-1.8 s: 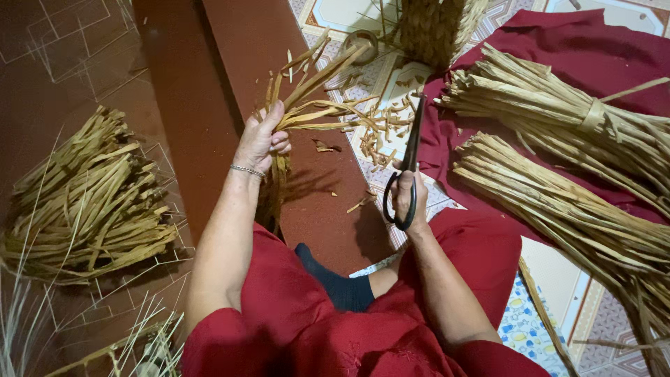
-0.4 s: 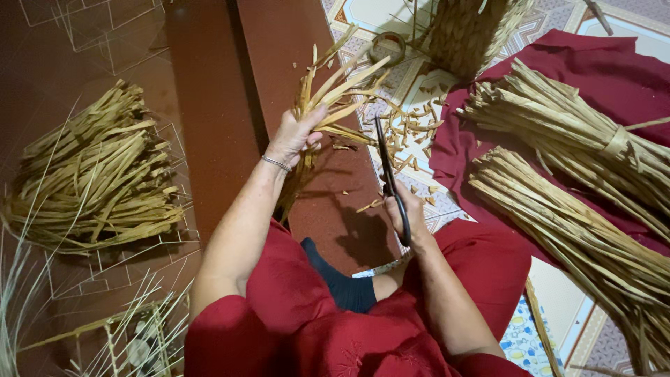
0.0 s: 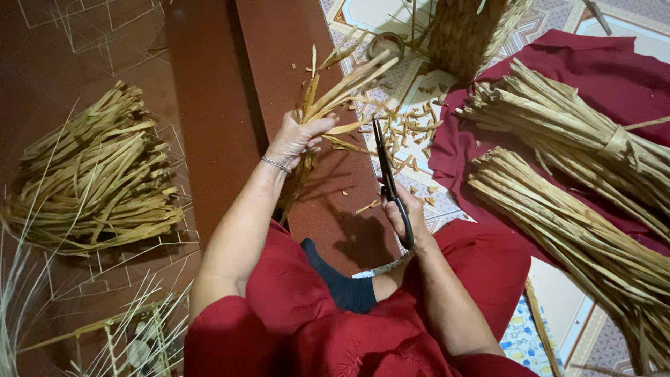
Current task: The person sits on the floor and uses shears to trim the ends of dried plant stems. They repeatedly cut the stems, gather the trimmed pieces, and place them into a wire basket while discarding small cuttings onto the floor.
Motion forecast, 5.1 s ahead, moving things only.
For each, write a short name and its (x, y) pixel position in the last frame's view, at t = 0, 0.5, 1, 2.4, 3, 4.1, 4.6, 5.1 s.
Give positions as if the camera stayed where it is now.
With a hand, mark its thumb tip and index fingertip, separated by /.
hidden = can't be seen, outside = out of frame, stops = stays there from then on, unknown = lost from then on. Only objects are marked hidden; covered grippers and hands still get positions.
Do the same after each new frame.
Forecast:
black-handled metal shears: (389, 184) (388, 185) (389, 185) (419, 175) (417, 175) (395, 191) (399, 171) (399, 171)
small bunch of dried stems: (308, 134) (308, 137) (311, 137) (335, 138) (344, 150) (322, 131) (359, 144) (441, 165)
left hand: (332, 121)/(331, 119) (333, 126)/(327, 130) (336, 130)/(327, 133) (340, 139)/(353, 122) (344, 149)/(362, 138) (333, 127)/(334, 114) (390, 142)/(392, 108) (377, 202)/(390, 136)
right hand: (387, 200)/(383, 179) (387, 201)/(382, 181) (389, 196)/(383, 185) (408, 192)/(416, 167) (409, 187)/(418, 165) (400, 206)/(406, 192) (351, 196)/(361, 165) (438, 156)/(434, 157)

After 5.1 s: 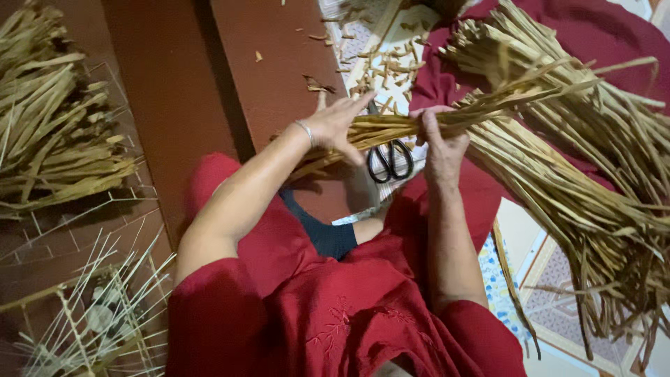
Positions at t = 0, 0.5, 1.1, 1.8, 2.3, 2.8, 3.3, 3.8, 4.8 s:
small bunch of dried stems: (429, 124) (481, 162) (585, 181) (574, 191) hidden hidden hidden hidden hidden
left hand: (360, 163)/(374, 91) (362, 148)/(375, 140) (515, 115)/(534, 107) (477, 168)/(532, 116) (469, 161)/(522, 120) (484, 159)/(517, 122) (450, 76)/(456, 75) (469, 90)/(467, 83) (471, 158)/(470, 156)
right hand: (427, 114)/(423, 115) (505, 154)/(505, 152) (646, 213)/(649, 218) (603, 215)/(603, 218) (538, 216)/(555, 216) (515, 168)/(535, 133) (495, 181)/(530, 134) (509, 176)/(532, 133) (522, 164)/(536, 139)

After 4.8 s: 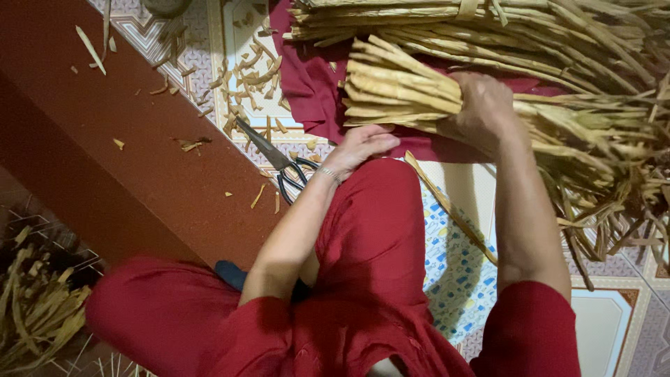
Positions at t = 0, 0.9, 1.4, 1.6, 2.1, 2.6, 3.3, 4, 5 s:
large untied bundle of dried stems: (502, 115) (473, 142) (492, 125) (496, 133) (473, 169) (470, 188) (484, 169) (561, 157) (458, 185)
single long dried stem: (457, 218) (457, 218) (457, 218) (457, 218) (457, 218) (457, 218) (457, 218) (462, 145) (418, 93)
left hand: (389, 142)/(391, 133) (381, 140)/(390, 123) (418, 127)/(418, 94) (431, 144)/(426, 98) (402, 157)/(394, 131) (403, 190)/(401, 165) (392, 233)/(396, 222) (418, 134)/(425, 124) (383, 190)/(384, 200)
right hand: (444, 120)/(447, 83) (408, 169)/(417, 92) (440, 153)/(435, 84) (439, 163)/(429, 100) (411, 197)/(421, 126) (414, 214)/(408, 153) (443, 194)/(431, 132) (534, 176)/(558, 131) (424, 214)/(398, 167)

